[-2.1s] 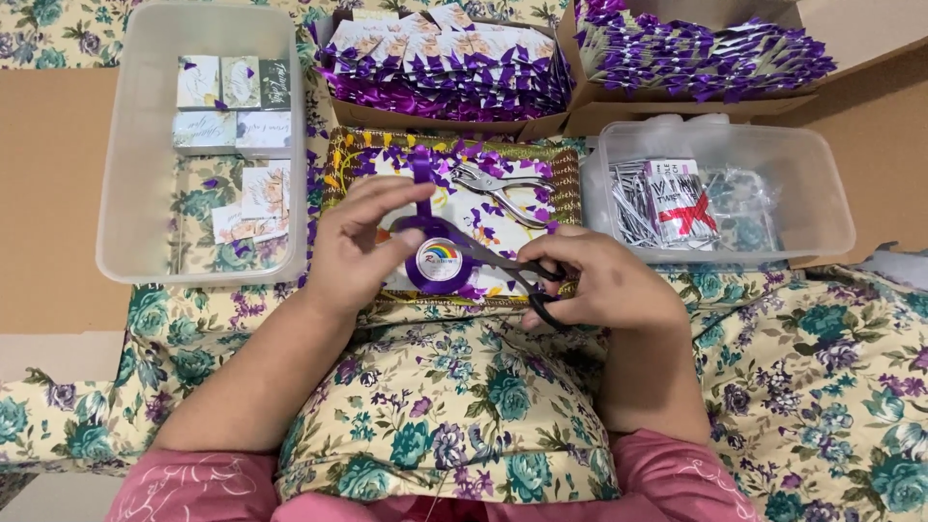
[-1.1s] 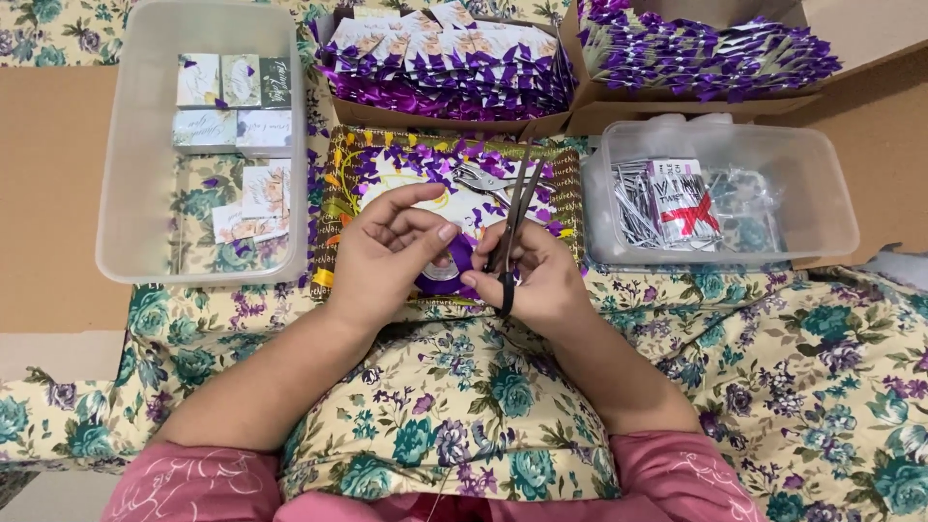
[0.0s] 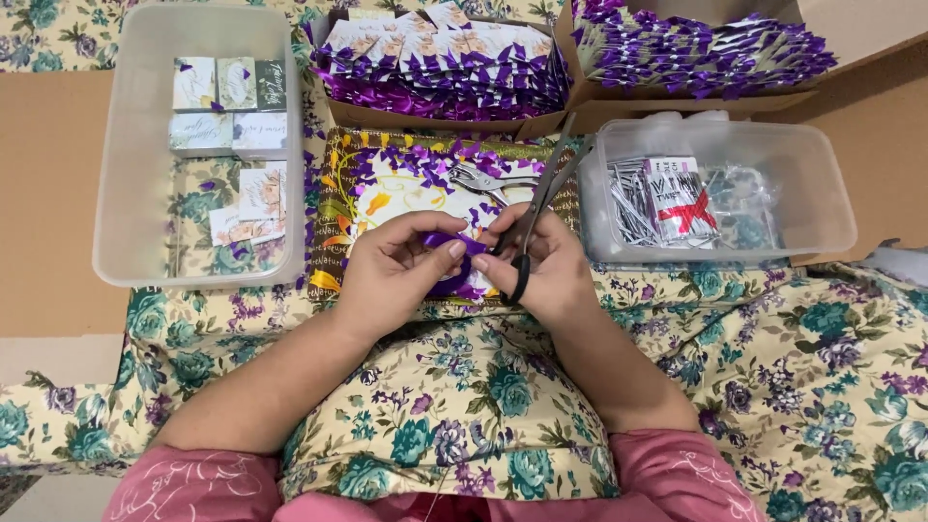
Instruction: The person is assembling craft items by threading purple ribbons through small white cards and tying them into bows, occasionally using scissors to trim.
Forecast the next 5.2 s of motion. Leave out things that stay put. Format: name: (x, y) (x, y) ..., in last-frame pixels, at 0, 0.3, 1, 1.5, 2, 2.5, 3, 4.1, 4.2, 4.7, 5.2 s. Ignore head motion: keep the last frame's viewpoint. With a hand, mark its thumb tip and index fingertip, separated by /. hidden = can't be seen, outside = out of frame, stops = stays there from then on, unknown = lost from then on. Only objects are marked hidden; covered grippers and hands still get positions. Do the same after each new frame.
black-handled scissors: (534, 213) (532, 217) (536, 237) (499, 241) (487, 270) (485, 271) (480, 269) (502, 253) (496, 252) (466, 236) (466, 236)
short purple ribbon piece: (458, 245) (476, 253) (478, 252) (423, 245) (423, 256) (420, 257) (416, 259) (439, 252) (443, 255) (475, 288) (476, 274)
left hand: (456, 247)/(459, 224) (466, 253)/(472, 237) (460, 250)/(462, 245) (445, 252)/(449, 248) (450, 268)/(451, 263) (438, 270)/(442, 264) (434, 267)/(438, 260) (435, 250)/(436, 247) (439, 255)/(441, 255) (457, 285)/(464, 284) (454, 292)/(458, 287)
right hand: (482, 263)/(499, 227) (484, 259)/(500, 230) (482, 262)/(500, 232) (485, 271)/(499, 241) (492, 325)/(502, 275) (491, 324)/(499, 279) (482, 310)/(500, 277) (523, 286)/(524, 270) (521, 282)/(519, 270) (489, 280)/(485, 279) (508, 263)/(504, 258)

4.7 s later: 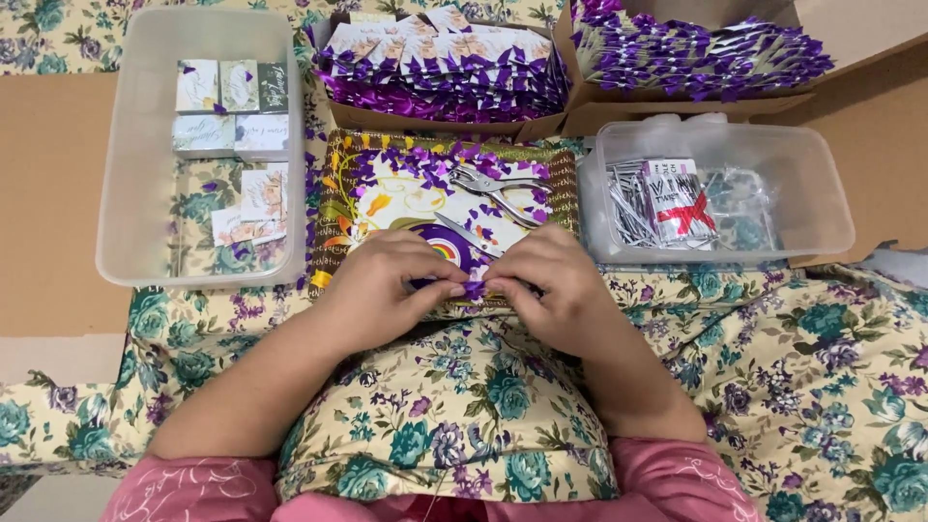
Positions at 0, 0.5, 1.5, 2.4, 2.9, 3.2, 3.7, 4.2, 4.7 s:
short purple ribbon piece: (473, 289) (474, 275) (476, 251) (464, 258) (465, 261) (463, 267) (462, 273) (466, 284) (465, 285)
left hand: (455, 286)/(462, 284) (452, 292)/(456, 288) (467, 265)/(467, 252) (459, 270)/(455, 238) (459, 273)/(458, 241) (461, 283)/(464, 251) (462, 286)/(462, 257) (461, 287)/(462, 264) (458, 292)/(457, 273)
right hand: (487, 281)/(483, 280) (506, 264)/(501, 259) (472, 269)/(484, 268) (489, 267)/(496, 247) (481, 276)/(480, 240) (465, 278)/(462, 247) (470, 273)/(469, 264) (470, 293)/(468, 269) (475, 292)/(469, 265)

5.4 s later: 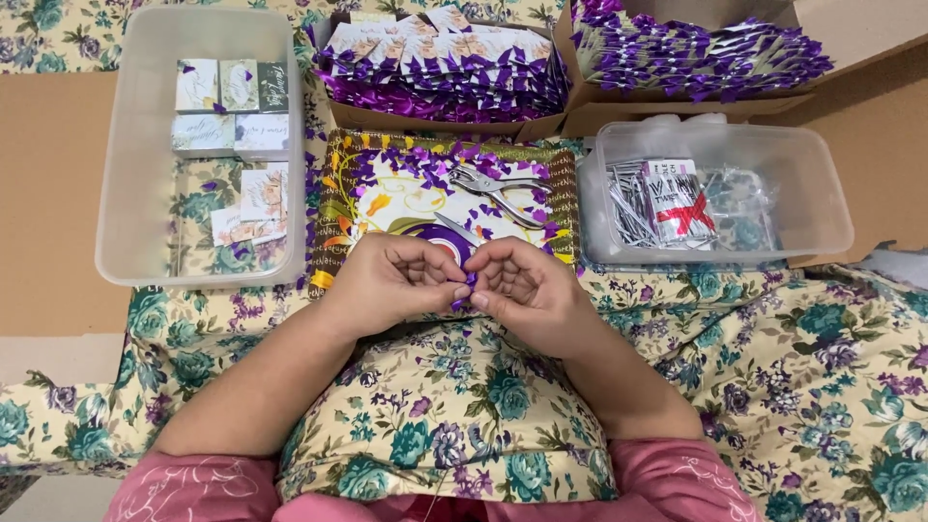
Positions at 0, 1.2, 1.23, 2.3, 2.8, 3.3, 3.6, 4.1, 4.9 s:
short purple ribbon piece: (467, 286) (465, 289) (465, 289) (473, 279) (467, 262) (463, 260) (461, 260) (457, 259) (453, 274)
silver twist tie: hidden hidden hidden (576, 214) (472, 251) (466, 261) (466, 263) (460, 260) (458, 265)
left hand: (461, 295)/(461, 276) (456, 295)/(456, 278) (456, 296)/(456, 278) (467, 289)/(465, 271) (462, 275)/(459, 258) (455, 268)/(452, 252) (450, 266)/(447, 249) (447, 261)/(444, 243) (451, 275)/(450, 256)
right hand: (477, 296)/(474, 263) (640, 218)/(634, 218) (641, 216)/(636, 216) (585, 214)/(581, 208) (473, 253)/(468, 235) (471, 254)/(462, 243) (469, 265)/(467, 232) (462, 269)/(469, 221) (463, 267)/(461, 255)

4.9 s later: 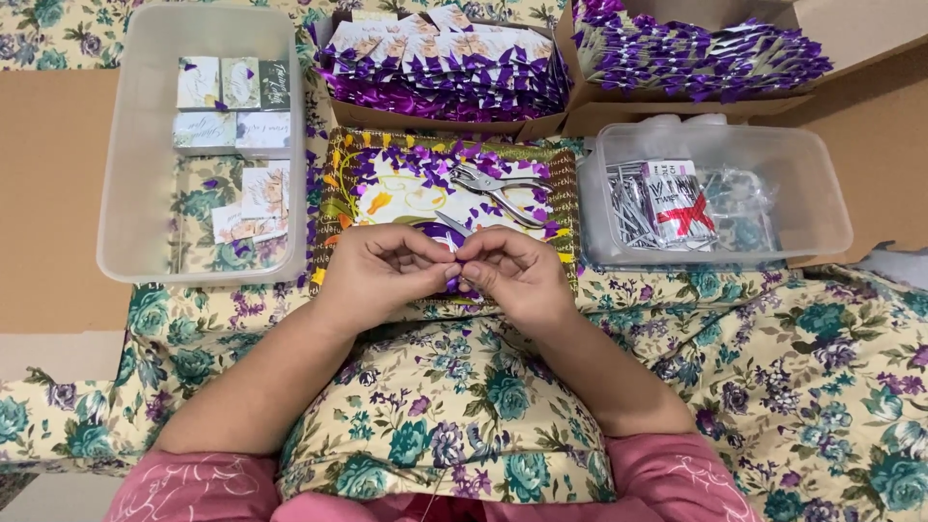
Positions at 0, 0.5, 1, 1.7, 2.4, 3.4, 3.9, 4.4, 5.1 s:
short purple ribbon piece: (454, 271) (461, 264) (462, 260) (457, 263) (455, 269) (452, 241) (453, 249) stops
silver twist tie: (460, 262) (463, 261) (472, 272) (466, 279) (465, 285) (452, 264) stops
left hand: (452, 272)/(452, 254) (454, 270)/(453, 249) (455, 259)/(449, 226) (453, 261)/(450, 244) (449, 271)/(449, 247) (443, 249)/(439, 225) (443, 249)/(442, 232) (442, 248)/(438, 233) (443, 249)/(430, 230)
right hand: (464, 265)/(462, 253) (471, 252)/(471, 255) (474, 245)/(474, 250) (470, 253)/(471, 253) (468, 261)/(461, 262) (455, 276)/(453, 258) (452, 276)/(446, 281) stops

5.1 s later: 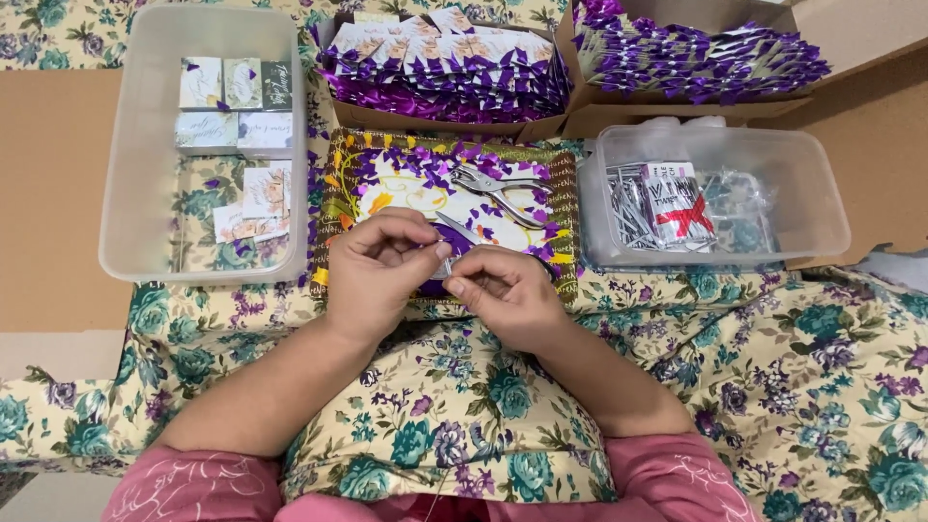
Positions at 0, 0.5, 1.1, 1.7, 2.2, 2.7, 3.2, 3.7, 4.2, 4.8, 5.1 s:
short purple ribbon piece: (448, 248) (448, 251) (448, 250) (448, 246) (465, 254) (467, 251) (473, 249) (479, 261) (482, 260) (458, 238) (460, 239)
silver twist tie: (447, 268) (451, 273) (451, 275) (458, 265) (470, 274) (464, 282) (462, 281) (483, 281) (487, 285) (478, 270) (473, 263)
left hand: (444, 250)/(432, 231) (455, 256)/(456, 256) (448, 249)/(453, 250) (452, 249)/(455, 239) (463, 258)/(466, 244) (464, 255)/(465, 243) (469, 251)/(470, 249) (480, 268)/(481, 261) (450, 243)/(476, 246) (455, 239)/(458, 233) (461, 237)/(463, 230)
right hand: (455, 280)/(447, 284) (460, 281)/(457, 286) (455, 287)/(447, 294) (462, 283)/(457, 292) (482, 259)/(477, 254) (471, 261)/(470, 262) (487, 257)/(486, 255) (492, 265)/(495, 273) (502, 260)/(505, 265) (458, 273)/(461, 282) (455, 272)/(456, 287)

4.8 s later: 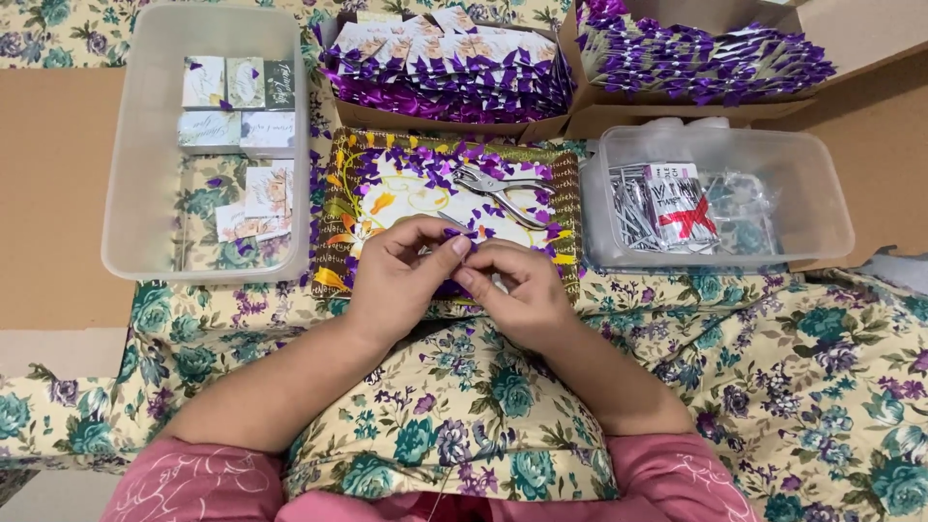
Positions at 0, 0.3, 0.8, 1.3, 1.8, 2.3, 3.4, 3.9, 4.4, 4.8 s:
short purple ribbon piece: (461, 238) (462, 239) (460, 236) (469, 242) (490, 272) (494, 274) (484, 264) (485, 255) (479, 252) (483, 260)
silver twist tie: (480, 270) (476, 263) (468, 250) (472, 237) (496, 270) (497, 271) (483, 274) (485, 268) (485, 271) (493, 286)
left hand: (458, 238)/(461, 232) (463, 237)/(466, 229) (454, 234)/(455, 222) (464, 242)/(465, 232) (480, 275)/(484, 265) (487, 273)/(487, 259) (477, 261)/(483, 253) (475, 255)/(478, 247) (469, 254)/(476, 247) (477, 259)/(482, 256)
right hand: (460, 273)/(463, 282) (458, 272)/(458, 287) (475, 266)/(462, 278) (483, 248)/(476, 244) (500, 247)/(508, 229) (496, 255)/(486, 254) (486, 265)/(484, 266) (487, 260)/(487, 261) (485, 255)/(484, 253) (497, 258)/(483, 270)

